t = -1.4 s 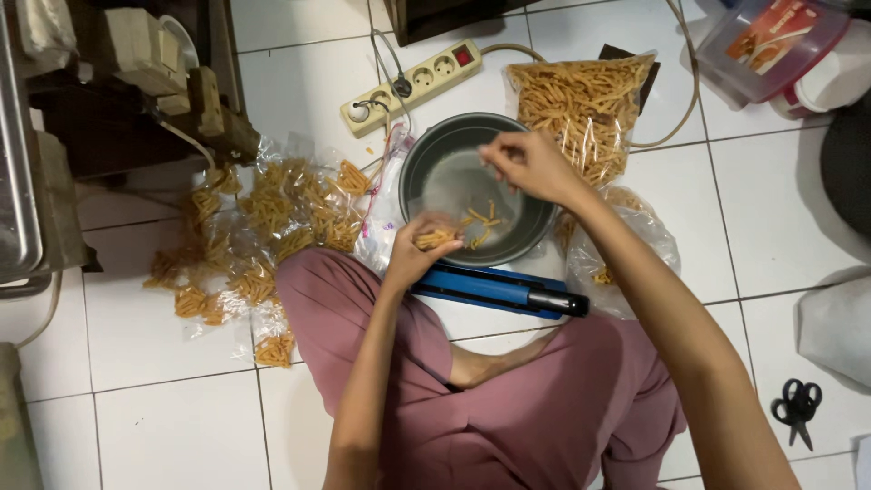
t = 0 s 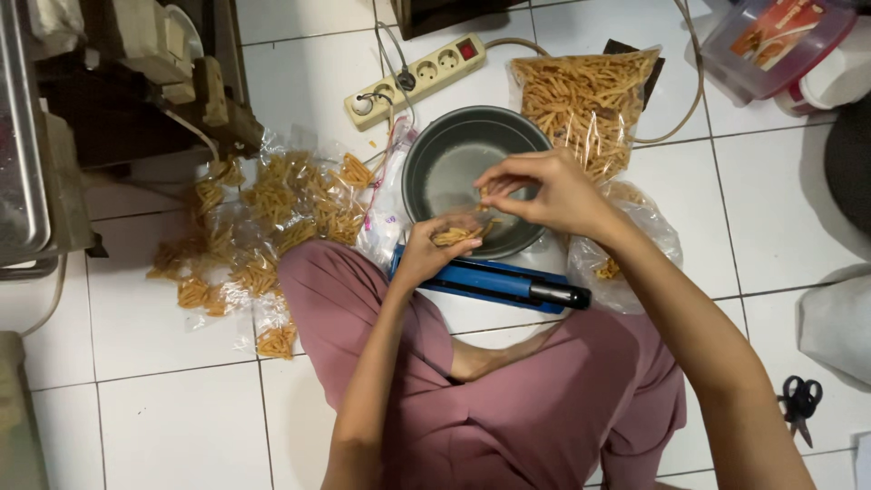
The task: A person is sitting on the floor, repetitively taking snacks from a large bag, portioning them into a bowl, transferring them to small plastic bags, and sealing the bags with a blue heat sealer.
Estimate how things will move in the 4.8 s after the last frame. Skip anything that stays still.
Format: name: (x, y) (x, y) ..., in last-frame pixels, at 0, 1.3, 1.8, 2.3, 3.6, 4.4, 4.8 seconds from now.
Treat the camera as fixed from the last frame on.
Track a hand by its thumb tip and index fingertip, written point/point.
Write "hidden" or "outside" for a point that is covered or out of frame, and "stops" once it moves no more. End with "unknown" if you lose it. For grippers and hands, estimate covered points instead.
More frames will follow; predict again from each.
small clear plastic bag of snacks: (455, 234) (438, 224) (434, 224) (457, 228) (452, 233) (424, 225) (433, 224)
left hand: (485, 244)/(477, 217) (464, 222)/(455, 207) (454, 223)/(449, 204) (482, 236)/(475, 212) (480, 243)/(470, 216) (448, 231)/(434, 205) (459, 233)/(446, 208)
right hand: (486, 203)/(480, 185) (497, 190)/(496, 178) (505, 211)/(505, 210) (497, 202)/(500, 194) (504, 204)/(507, 193) (460, 223)/(456, 217) (484, 206)/(478, 197)

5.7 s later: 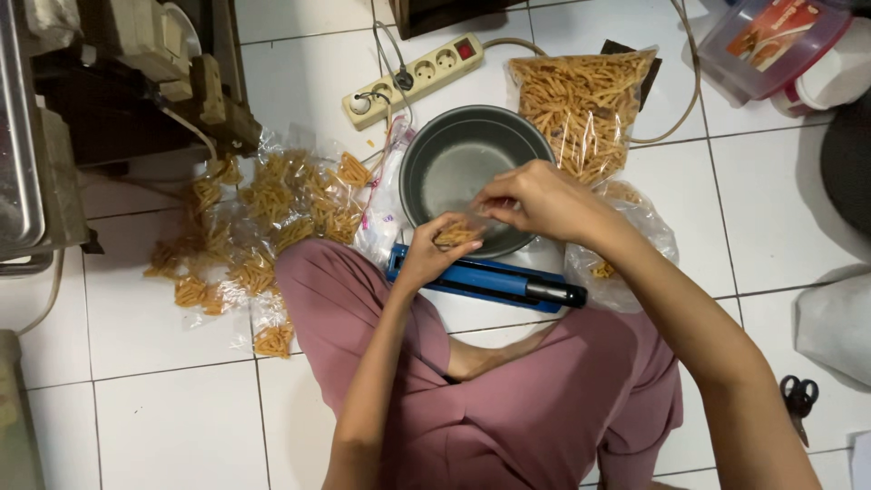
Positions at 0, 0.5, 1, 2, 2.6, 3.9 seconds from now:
small clear plastic bag of snacks: (459, 233) (437, 226) (423, 214) (442, 214) (453, 225) (438, 219)
left hand: (482, 246)/(473, 220) (466, 232)/(455, 216) (447, 221)/(438, 208) (468, 220)/(461, 205) (475, 234)/(472, 216) (463, 230)/(456, 208)
right hand: (489, 218)/(482, 213) (484, 188)/(479, 184) (463, 232)/(454, 231) (495, 167)/(492, 155) (476, 213)/(480, 207) (484, 206)/(480, 203)

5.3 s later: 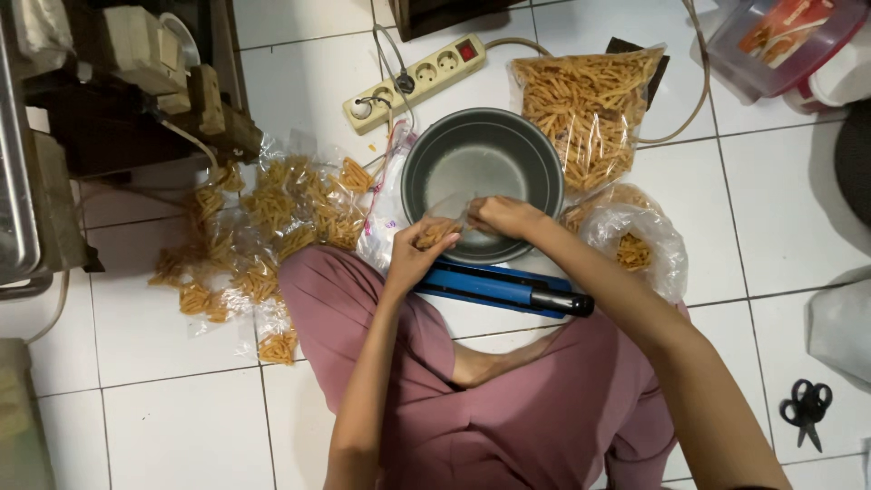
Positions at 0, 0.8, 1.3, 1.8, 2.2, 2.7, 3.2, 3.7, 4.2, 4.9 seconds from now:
small clear plastic bag of snacks: (437, 234) (449, 238) (439, 231) (441, 223) (451, 233) (464, 245) (466, 259) (453, 241) (465, 247) (469, 270)
left hand: (460, 237)/(454, 222) (479, 244)/(473, 226) (465, 238)/(454, 213) (461, 232)/(458, 215) (472, 244)/(465, 219) (482, 252)/(478, 229) (489, 264)/(484, 248) (473, 245)/(467, 227) (480, 245)/(474, 230) (483, 264)/(477, 244)
right hand: (470, 226)/(474, 223) (487, 220)/(486, 215) (489, 195)/(491, 189) (491, 228)/(488, 220) (500, 207)/(499, 196) (495, 248)/(507, 239) (472, 262)/(485, 259) (512, 159)/(507, 166) (465, 236)/(466, 227) (479, 265)/(487, 260)

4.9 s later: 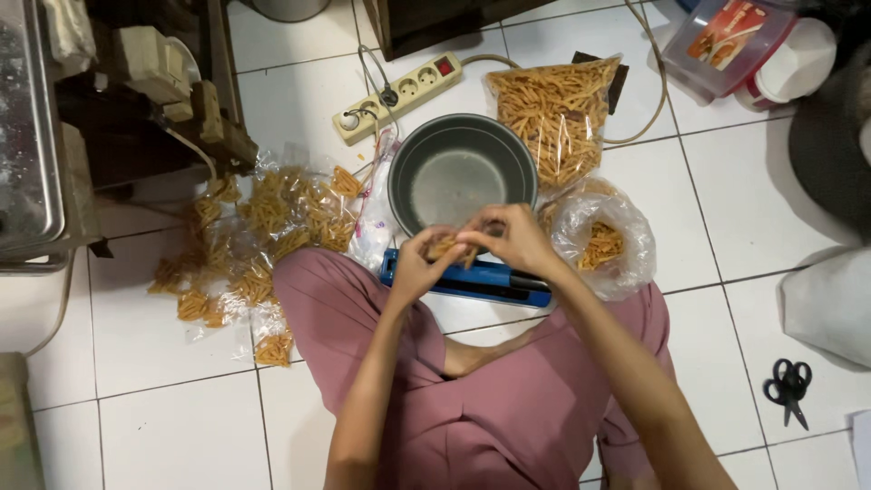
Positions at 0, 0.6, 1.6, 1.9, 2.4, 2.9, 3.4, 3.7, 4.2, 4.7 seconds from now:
small clear plastic bag of snacks: (450, 250) (465, 349) (491, 316) (494, 307) (497, 304) stops
left hand: (464, 246)/(458, 229) (461, 329)/(454, 321) (500, 311)/(495, 301) (500, 301)/(493, 295) (502, 294)/(498, 292) (509, 293)/(505, 292) (509, 292)/(504, 292) (509, 293)/(500, 294) (501, 302)/(485, 298) (509, 297)/(498, 293)
right hand: (458, 242)/(465, 237) (460, 342)/(470, 342) (507, 302)/(506, 298) (594, 238)/(577, 257) (538, 269)/(520, 254) (539, 273)/(515, 254) (535, 270)/(513, 255) (531, 266)/(512, 256) stops

